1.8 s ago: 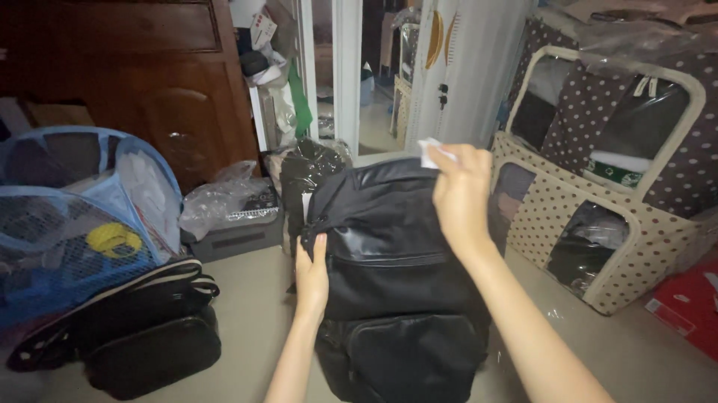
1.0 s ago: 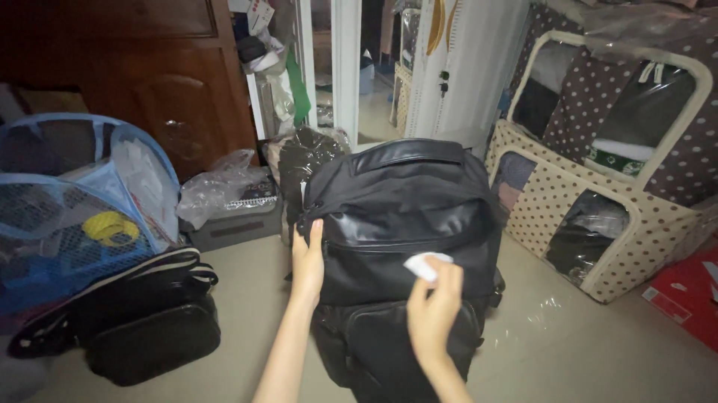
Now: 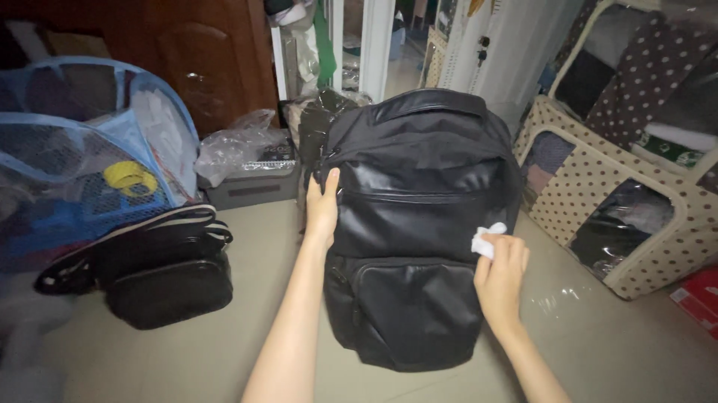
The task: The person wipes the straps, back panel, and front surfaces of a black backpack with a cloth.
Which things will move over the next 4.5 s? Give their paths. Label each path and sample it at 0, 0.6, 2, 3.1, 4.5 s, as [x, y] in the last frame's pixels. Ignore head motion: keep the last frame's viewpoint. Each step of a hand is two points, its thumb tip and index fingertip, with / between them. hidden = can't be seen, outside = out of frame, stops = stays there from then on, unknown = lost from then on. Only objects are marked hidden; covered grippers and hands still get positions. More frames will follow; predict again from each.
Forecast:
black backpack: [415, 226] [415, 224] [420, 228] [420, 234] [435, 224]
small white cloth: [486, 240] [460, 268] [401, 318] [534, 208] [534, 238]
left hand: [337, 160]/[315, 163] [333, 170]/[327, 162] [335, 176]/[333, 168] [340, 169]/[322, 171] [390, 230]/[368, 211]
right hand: [492, 254]/[484, 241] [471, 279]/[463, 264] [407, 331]/[402, 332] [530, 217]/[532, 213] [504, 235]/[525, 249]

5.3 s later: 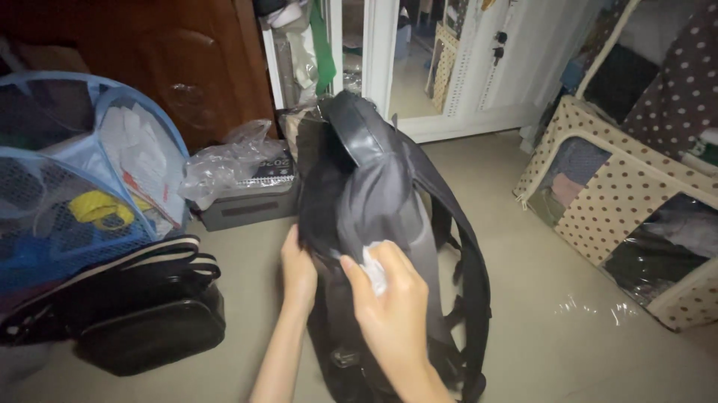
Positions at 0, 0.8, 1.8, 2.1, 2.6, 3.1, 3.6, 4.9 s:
black backpack: [387, 229] [386, 290] [397, 300] [402, 294] [402, 294] [396, 289] [403, 261] [392, 272]
small white cloth: [374, 269] [416, 203] [422, 244] [418, 349] [469, 313] [425, 306] [444, 276] [379, 372]
left hand: [313, 235]/[320, 220] [398, 298]/[389, 249] [364, 261]/[397, 251] [399, 283]/[405, 256] [393, 283]/[400, 258] [388, 295]/[394, 254] [380, 381]/[391, 353] outside/[356, 354]
right hand: [348, 260]/[368, 275] [419, 251]/[415, 210] [440, 295]/[411, 270] [437, 373]/[413, 357] [464, 347]/[455, 334] [429, 322]/[426, 318] [449, 288]/[442, 286] [387, 398]/[375, 376]

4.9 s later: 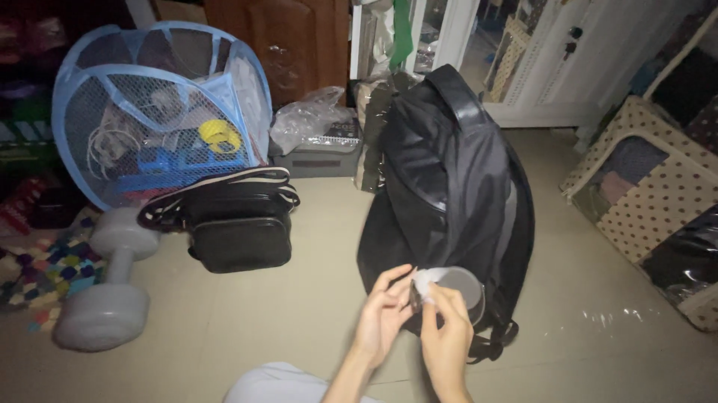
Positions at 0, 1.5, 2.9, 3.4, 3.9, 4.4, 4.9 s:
small white cloth: [426, 282] [398, 284] [451, 298] [461, 290] [420, 314] [420, 303] [461, 290]
left hand: [397, 302]/[408, 269] [395, 285]/[405, 270] [422, 306]/[413, 297] [426, 324]/[418, 292] [429, 332]/[419, 299] [427, 329]/[418, 302] [424, 331]/[418, 296]
right hand: [431, 301]/[423, 285] [402, 311]/[392, 302] [453, 314]/[453, 302] [465, 304]/[460, 298] [432, 333]/[413, 324] [426, 331]/[408, 310] [466, 312]/[450, 294]

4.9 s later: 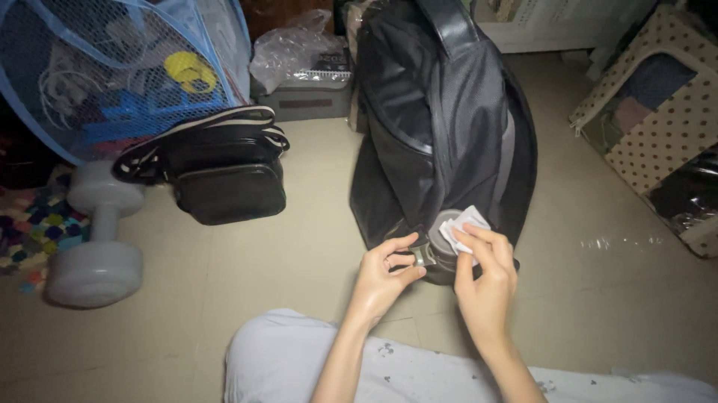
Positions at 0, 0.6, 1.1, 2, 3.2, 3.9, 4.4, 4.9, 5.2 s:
black backpack: [444, 137] [443, 138] [444, 135] [451, 110] [444, 91] [474, 99] [459, 95] stops
small white cloth: [464, 228] [454, 206] [474, 250] [481, 229] [483, 213] [470, 206] [469, 199] [466, 193] [475, 187]
left hand: [425, 271]/[418, 237] [416, 264]/[415, 238] [397, 222]/[412, 222] [454, 102]/[444, 93] [470, 55]/[444, 49] [511, 76]/[488, 63] [492, 74]/[468, 64] stops
right hand: [469, 250]/[452, 232] [465, 220]/[450, 213] [483, 262]/[476, 249] [475, 234]/[483, 225] [486, 227]/[481, 214] [477, 219]/[468, 204] [476, 209]/[470, 201] [470, 201]/[462, 188] [481, 198]/[471, 182]

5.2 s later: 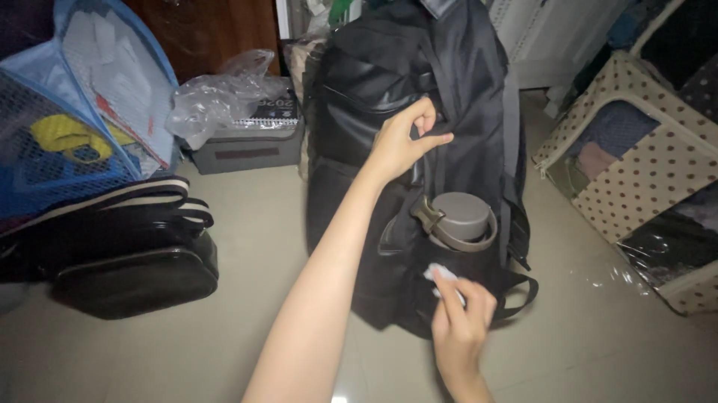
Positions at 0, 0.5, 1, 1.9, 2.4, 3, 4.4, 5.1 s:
black backpack: [417, 166] [417, 169] [418, 174] [415, 179] [412, 179] stops
small white cloth: [442, 278] [433, 276] [413, 257] [440, 283] [477, 303] [472, 314] [482, 312] [448, 327]
left hand: [450, 141]/[422, 132] [449, 146]/[420, 138] [453, 152]/[424, 145] [444, 150]/[418, 146] [436, 148]/[407, 145] [428, 151]/[405, 146] [423, 165]/[404, 155] [424, 169]/[407, 157]
right hand: [450, 291]/[437, 273] [436, 284]/[420, 253] [418, 275]/[408, 263] [446, 305]/[438, 284] [489, 317]/[482, 312] [475, 327]/[471, 309] [485, 325]/[478, 306] [448, 348]/[436, 327]

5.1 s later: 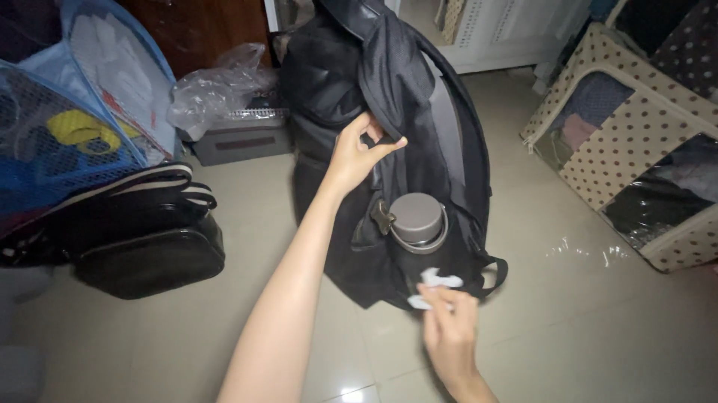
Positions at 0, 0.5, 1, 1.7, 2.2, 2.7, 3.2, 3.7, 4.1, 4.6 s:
black backpack: [390, 154] [389, 155] [388, 153] [387, 156] [386, 157] [382, 160] [369, 168] [337, 195] [343, 196] [350, 197]
small white cloth: [433, 287] [406, 295] [424, 277] [445, 283] [451, 269] [434, 313] [400, 319] [378, 350] [375, 348] [385, 346]
left hand: [404, 143]/[389, 133] [402, 145]/[386, 136] [402, 146]/[382, 139] [399, 148]/[383, 138] [399, 149]/[383, 139] [394, 150]/[379, 138] [360, 143]/[353, 119] [309, 229]/[306, 221] [357, 205]/[248, 164] [356, 182]/[271, 132]
right hand: [434, 305]/[422, 286] [401, 321]/[400, 298] [427, 291]/[419, 282] [450, 296]/[443, 278] [454, 284]/[451, 255] [431, 312]/[436, 303] [393, 323]/[394, 309] [376, 358]/[373, 350] [369, 352]/[370, 349] [399, 352]/[397, 347]

